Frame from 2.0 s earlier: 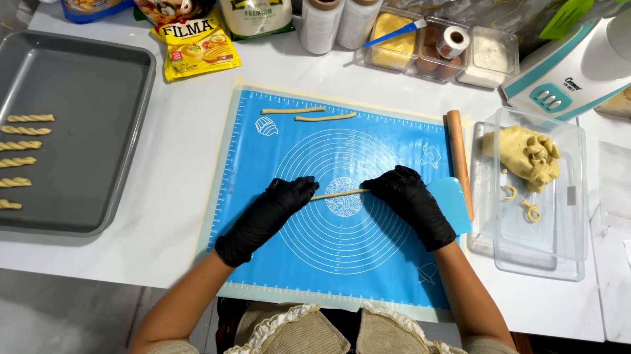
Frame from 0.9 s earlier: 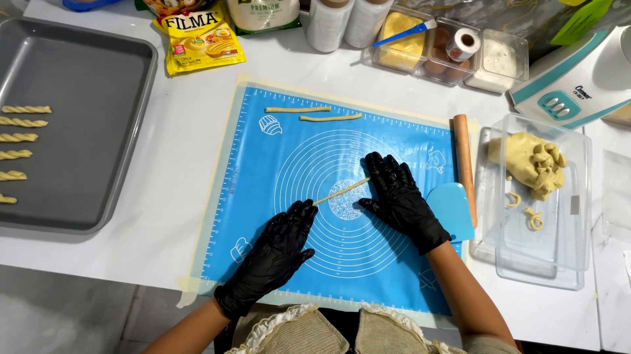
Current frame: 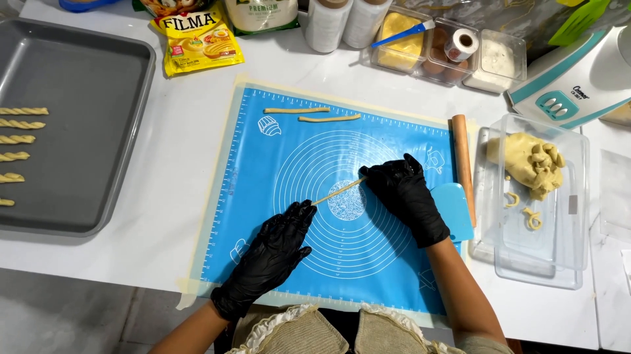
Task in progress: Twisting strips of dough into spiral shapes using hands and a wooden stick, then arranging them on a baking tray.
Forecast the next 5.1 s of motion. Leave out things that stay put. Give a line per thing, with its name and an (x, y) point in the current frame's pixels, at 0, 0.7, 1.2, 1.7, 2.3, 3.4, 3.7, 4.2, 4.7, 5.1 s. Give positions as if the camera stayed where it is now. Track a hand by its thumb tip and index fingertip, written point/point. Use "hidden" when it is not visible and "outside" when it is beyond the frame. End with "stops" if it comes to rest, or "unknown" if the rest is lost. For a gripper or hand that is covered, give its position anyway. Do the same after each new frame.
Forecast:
dough strip: (338, 192) (338, 188) (335, 187) (333, 186) (340, 183) (340, 190) (346, 204) (355, 186) (352, 176) (364, 158)
left hand: (311, 245)/(315, 211) (320, 238)/(310, 194) (290, 225)/(304, 212) (275, 196)/(282, 202) (296, 201)/(302, 194) (294, 174)/(296, 164) (342, 173)/(347, 161) (360, 170)/(365, 157) (353, 169)/(361, 152) (366, 177)/(367, 125)
right hand: (371, 183)/(363, 169) (360, 205)/(359, 170) (357, 188)/(348, 160) (361, 167)/(350, 157) (377, 176)/(379, 167) (383, 190)/(400, 180) (368, 206)/(372, 196) (365, 184)/(366, 168) (371, 171)/(369, 160) (383, 151)/(387, 134)

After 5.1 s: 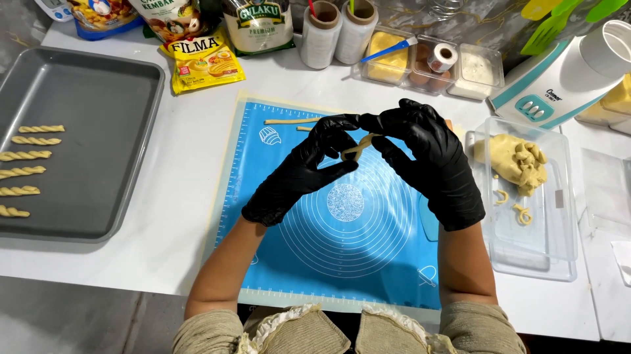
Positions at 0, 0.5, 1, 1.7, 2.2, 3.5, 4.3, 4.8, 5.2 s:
dough strip: (358, 148) (362, 148) (371, 165) (367, 165) (365, 166) (362, 164) (264, 152) (101, 136) (56, 112)
left hand: (360, 165)/(359, 118) (345, 168)/(350, 162) (368, 182)/(360, 175) (355, 175)/(357, 161) (346, 168)/(359, 157) (342, 163)/(344, 156) (233, 152)/(218, 158) (73, 142)/(72, 135) (37, 107)/(29, 105)
right hand: (374, 143)/(376, 126) (383, 136)/(388, 119) (370, 142)/(374, 132) (377, 164)/(386, 148) (375, 168)/(388, 158) (378, 168)/(387, 156) (284, 157)/(280, 147) (118, 138)/(113, 129) (71, 115)/(76, 108)

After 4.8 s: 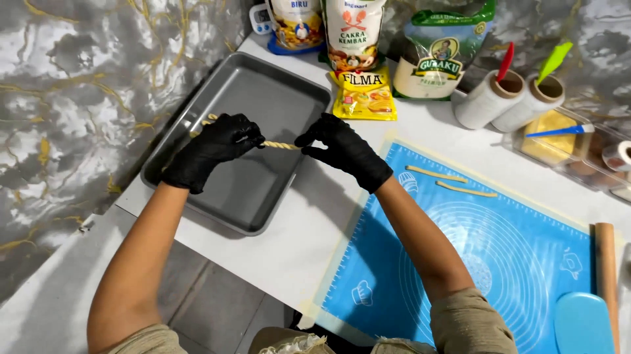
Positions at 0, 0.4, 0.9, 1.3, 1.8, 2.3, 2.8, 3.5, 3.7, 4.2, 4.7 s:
dough strip: (280, 146) (235, 108) (229, 107) (231, 108) (229, 105) (230, 107) (229, 107) (236, 110) stops
dough strip: (466, 191) (466, 191) (466, 191) (466, 191) (466, 191) (466, 191) (466, 191) (466, 191) (466, 191) (466, 191) (479, 192)
left hand: (258, 144)/(256, 138) (223, 101)/(217, 98) (220, 100)/(216, 86) (219, 99)/(214, 67) (216, 80)/(216, 56) (217, 86)/(215, 58) (217, 87)/(216, 60) (221, 94)/(235, 80) (279, 105)/(294, 95) (447, 184)/(451, 178) (454, 181)/(463, 164)
right hand: (298, 153)/(298, 145) (250, 116)/(254, 110) (249, 116)/(257, 110) (236, 114)/(246, 104) (241, 117)/(249, 108) (246, 117)/(249, 107) (237, 117)/(244, 110) (432, 135)/(425, 117) (521, 183)/(517, 166) (531, 209)/(527, 195) (515, 204)/(517, 195)

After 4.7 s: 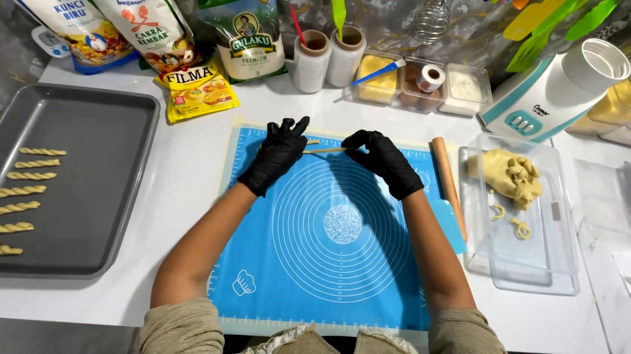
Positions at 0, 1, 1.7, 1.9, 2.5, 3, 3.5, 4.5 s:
dough strip: (325, 150) (339, 225) (346, 225) (347, 222) (345, 209) (342, 200) (342, 204) (342, 214)
left hand: (308, 148)/(312, 130) (314, 231)/(308, 214) (348, 253)/(341, 204) (346, 244)/(336, 198) (347, 220)/(340, 186) (344, 207)/(335, 172) (361, 205)/(347, 167) (343, 241)/(338, 198)
right hand: (345, 152)/(342, 143) (360, 256)/(368, 213) (338, 265)/(351, 224) (339, 260)/(353, 219) (341, 244)/(352, 202) (341, 225)/(353, 185) (328, 230)/(345, 181) (335, 258)/(349, 204)

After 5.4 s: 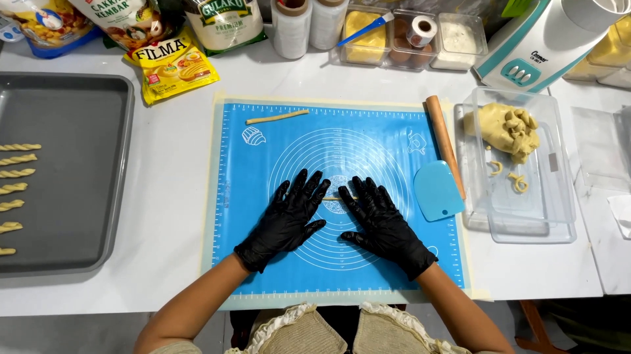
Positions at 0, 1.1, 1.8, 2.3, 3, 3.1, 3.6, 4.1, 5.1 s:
left hand: (335, 225)/(327, 182) (312, 211)/(308, 188) (323, 247)/(321, 210) (327, 257)/(323, 219) (337, 255)/(316, 207) (337, 253)/(318, 207) (333, 250)/(315, 205) (332, 250)/(316, 206) (337, 234)/(332, 208)
right hand: (336, 235)/(335, 191) (379, 200)/(373, 191) (367, 230)/(361, 199) (356, 212)/(355, 174) (341, 191)/(336, 155) (345, 183)/(336, 157) (352, 176)/(347, 167) (357, 199)/(348, 171) (337, 179)/(319, 156)

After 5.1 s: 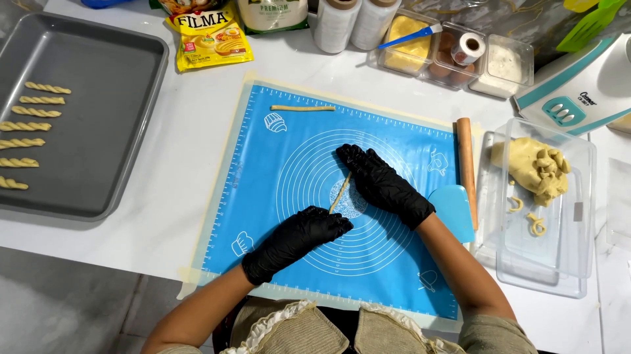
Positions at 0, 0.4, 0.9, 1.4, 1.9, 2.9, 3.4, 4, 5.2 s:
dough strip: (341, 193) (344, 185) (344, 196) (348, 197) (346, 193) (363, 173) (362, 170) (362, 149) (378, 138)
left hand: (338, 237)/(338, 210) (323, 223)/(315, 215) (307, 205)/(315, 198) (283, 199)/(327, 197) (294, 205)/(317, 191) (321, 165)/(323, 156) (362, 143)/(373, 124) (371, 136)/(374, 81) (369, 160)/(383, 129)
right hand: (350, 182)/(337, 155) (354, 166)/(345, 156) (376, 189)/(366, 179) (367, 225)/(370, 193) (376, 196)/(365, 174) (404, 179)/(410, 165) (377, 164)/(381, 144) (371, 136)/(381, 118) (401, 124)/(403, 111)

